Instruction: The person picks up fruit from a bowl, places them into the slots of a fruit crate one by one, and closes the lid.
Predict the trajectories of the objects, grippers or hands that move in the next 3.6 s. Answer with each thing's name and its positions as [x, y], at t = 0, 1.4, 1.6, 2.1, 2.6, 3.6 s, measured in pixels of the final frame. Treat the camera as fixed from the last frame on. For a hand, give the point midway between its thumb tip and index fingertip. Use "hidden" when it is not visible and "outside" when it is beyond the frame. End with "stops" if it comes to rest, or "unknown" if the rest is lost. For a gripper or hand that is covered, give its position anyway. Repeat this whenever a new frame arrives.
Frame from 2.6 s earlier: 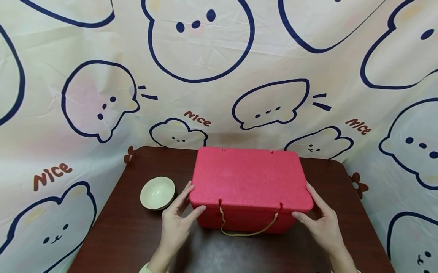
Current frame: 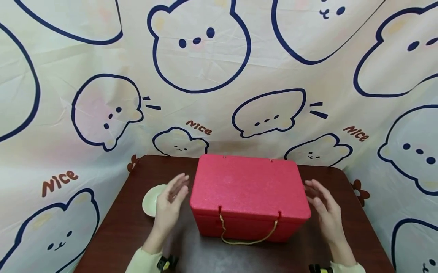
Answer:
left hand: [183, 180] [199, 159] [199, 158] [191, 182] [191, 190] [193, 190]
right hand: [308, 188] [289, 165] [290, 165] [302, 191] [300, 196] [300, 197]

